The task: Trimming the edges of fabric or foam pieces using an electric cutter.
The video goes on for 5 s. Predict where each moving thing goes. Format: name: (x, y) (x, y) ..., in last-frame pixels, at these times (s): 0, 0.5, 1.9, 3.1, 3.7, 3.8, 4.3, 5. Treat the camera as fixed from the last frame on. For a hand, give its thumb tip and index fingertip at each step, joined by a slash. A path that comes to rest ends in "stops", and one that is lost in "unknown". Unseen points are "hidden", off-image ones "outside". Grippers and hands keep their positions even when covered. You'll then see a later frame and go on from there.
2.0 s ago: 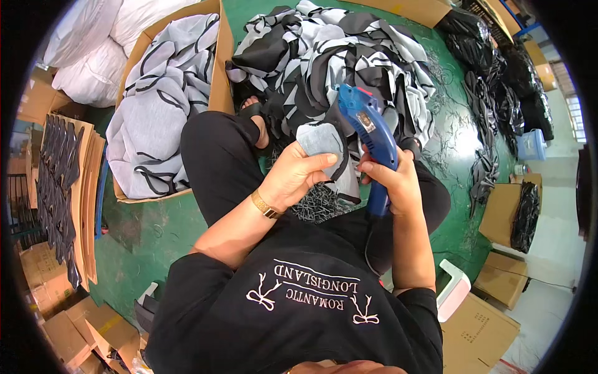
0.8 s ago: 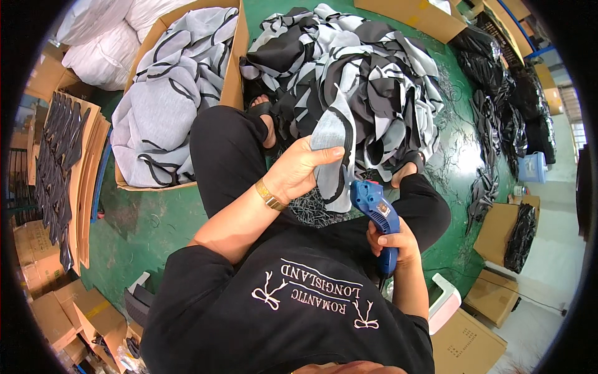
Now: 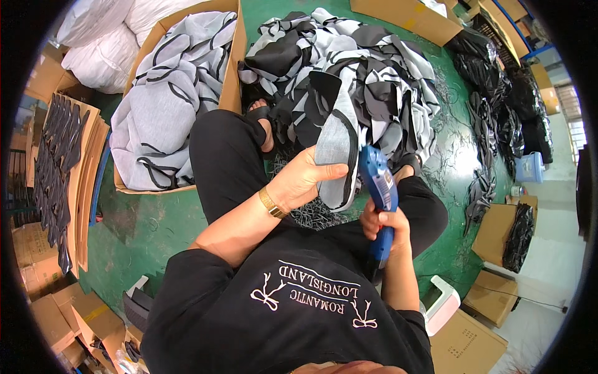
blue electric cutter: (382, 187) (365, 151) (377, 198) (414, 161) (429, 150) (428, 151) (422, 151) (359, 147)
gray fabric piece with black trim: (337, 150) (335, 179) (320, 172) (164, 75) (157, 85) stops
gray fabric piece with black trim: hidden hidden hidden hidden (338, 80) (340, 83) (341, 68) (312, 199)
left hand: (346, 167)/(352, 153) (339, 159)/(348, 154) (328, 159)/(333, 148) (139, 102)/(131, 99) (332, 95)/(332, 92) (336, 94)/(328, 86) (323, 67)/(326, 65) (333, 173)/(349, 171)
right hand: (383, 218)/(371, 208) (354, 186)/(359, 168) (375, 228)/(371, 213) (408, 189)/(400, 178) (425, 173)/(415, 164) (426, 175)/(413, 166) (419, 173)/(409, 165) (349, 181)/(352, 162)

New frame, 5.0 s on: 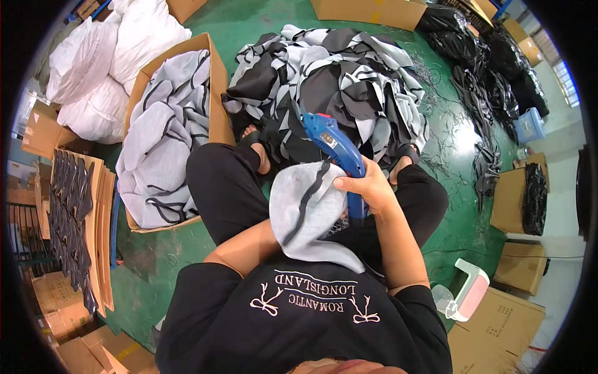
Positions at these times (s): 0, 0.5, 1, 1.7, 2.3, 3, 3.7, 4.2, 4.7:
blue electric cutter: (340, 150) (366, 140) (347, 149) (367, 172) (358, 189) (358, 188) (339, 156) (360, 195) (362, 201)
gray fabric piece with black trim: (306, 208) (328, 184) (308, 153) (284, 142) (283, 143) (283, 144) (301, 171) (283, 160) (290, 160)
left hand: (322, 179)/(338, 175) (311, 159)/(332, 163) (305, 150)/(322, 154) (298, 146)/(302, 143) (302, 152)/(299, 141) (302, 160)/(302, 150) (318, 180)/(319, 169) (298, 167)/(294, 153) (306, 173)/(303, 156)
right hand: (336, 183)/(338, 165) (359, 161)/(364, 153) (338, 176)/(344, 164) (364, 203)/(365, 186) (357, 222)/(358, 205) (359, 219)/(357, 203) (331, 194)/(342, 173) (361, 226)/(361, 210) (365, 232)/(363, 215)

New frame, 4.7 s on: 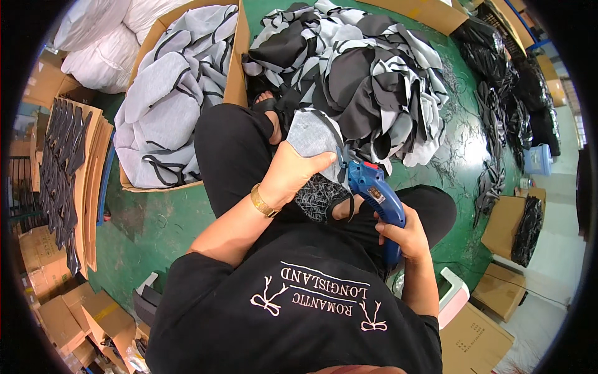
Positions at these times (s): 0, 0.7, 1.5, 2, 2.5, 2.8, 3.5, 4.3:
blue electric cutter: (380, 195) (387, 187) (373, 163) (378, 160) (386, 206) (385, 204) (401, 174) (386, 191)
gray fabric piece with black trim: (317, 138) (334, 169) (347, 197) (344, 179) (335, 179) (334, 181) (336, 159) (330, 153)
left hand: (333, 156)/(331, 136) (341, 191)/(346, 171) (347, 162)/(357, 163) (344, 151)/(348, 144) (343, 151)/(352, 138) (345, 161)/(354, 146) (338, 143)/(345, 138) (339, 152)/(342, 145)
right hand: (378, 229)/(377, 210) (383, 221)/(381, 205) (359, 199)/(368, 176) (372, 194)/(369, 177) (390, 238)/(382, 225) (387, 237)/(379, 223) (394, 209)/(391, 193) (385, 225)/(384, 205)

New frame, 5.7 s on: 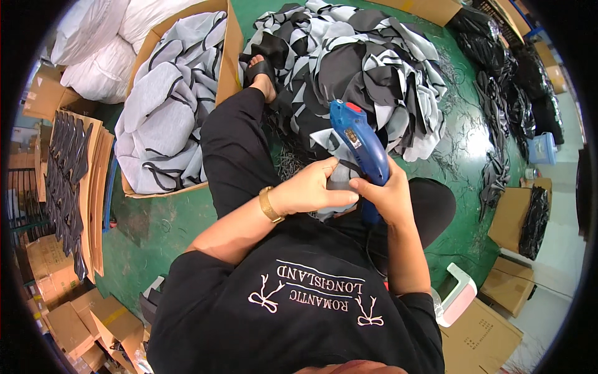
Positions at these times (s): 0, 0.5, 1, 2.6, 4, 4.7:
blue electric cutter: (363, 143) (386, 148) (389, 174) (370, 130) (392, 154) (382, 171)
gray fabric piece with black trim: (337, 173) (332, 145) (309, 127) (339, 152) (335, 139) (326, 145)
left hand: (353, 193)/(359, 175) (316, 125)/(341, 126) (320, 129)/(325, 118) (346, 180)/(355, 159) (347, 165)/(351, 146) (331, 146)/(333, 132)
right hand: (352, 182)/(362, 162) (376, 185)/(381, 166) (383, 210)/(381, 193) (362, 170)/(372, 153) (387, 188)/(383, 175) (384, 203)/(375, 191)

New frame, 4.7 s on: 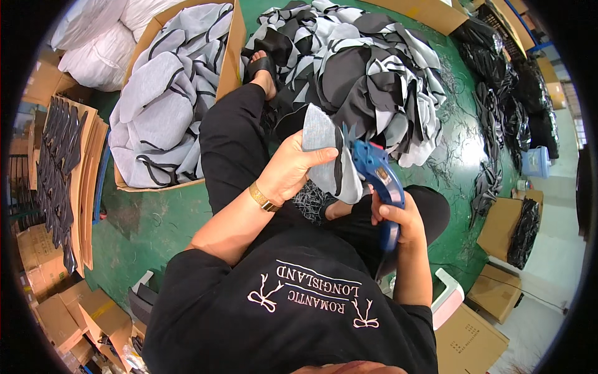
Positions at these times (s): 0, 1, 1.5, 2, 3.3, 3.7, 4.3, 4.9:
blue electric cutter: (382, 179) (391, 170) (362, 154) (381, 191) (376, 193) (374, 193) (419, 153) (425, 138)
gray fabric piece with black trim: (329, 150) (334, 152) (334, 172) (327, 152) (318, 180) (315, 186) (283, 106) (156, 104)
left hand: (334, 152)/(336, 137) (337, 149)/(343, 139) (330, 144)/(337, 143) (320, 142)/(321, 136) (319, 168)/(325, 162) (315, 178)/(318, 175) (245, 111)/(247, 104) (258, 91)/(257, 85)
right hand: (383, 210)/(374, 197) (383, 202)/(380, 188) (353, 190)/(361, 172) (380, 220)/(381, 203) (380, 224)/(374, 212) (378, 226)/(372, 212) (417, 180)/(408, 168) (422, 162)/(411, 153)

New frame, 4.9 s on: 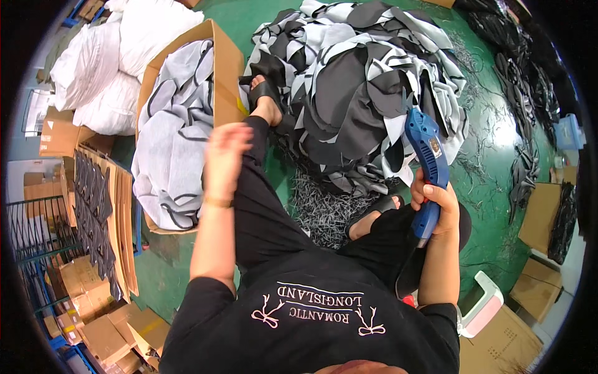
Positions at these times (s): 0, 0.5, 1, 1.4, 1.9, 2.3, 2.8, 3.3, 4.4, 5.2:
blue electric cutter: (430, 154) (443, 156) (395, 163) (399, 167) (415, 159) (384, 187) (373, 221) (375, 217) (350, 173) (379, 228)
gray fabric piece with black trim: (361, 126) (375, 125) (347, 178) (341, 202) (330, 190) (277, 182) (273, 179) (272, 184) (291, 200) (273, 200)
left hand: (243, 137)/(241, 129) (356, 125)/(357, 112) (361, 231)/(362, 227) (303, 172)/(334, 175) (289, 173)/(316, 167) (306, 180)/(311, 172) (309, 177)/(308, 163) (308, 179)/(307, 166) (321, 196)/(324, 180) (307, 190)/(307, 176)
right hand: (427, 188)/(417, 174) (438, 181)/(427, 166) (391, 200)/(385, 177) (397, 212)/(383, 186) (407, 186)/(405, 171) (380, 224)/(384, 203) (370, 255)/(374, 234) (373, 254)/(375, 234) (341, 217)/(354, 195) (380, 265)/(379, 244)

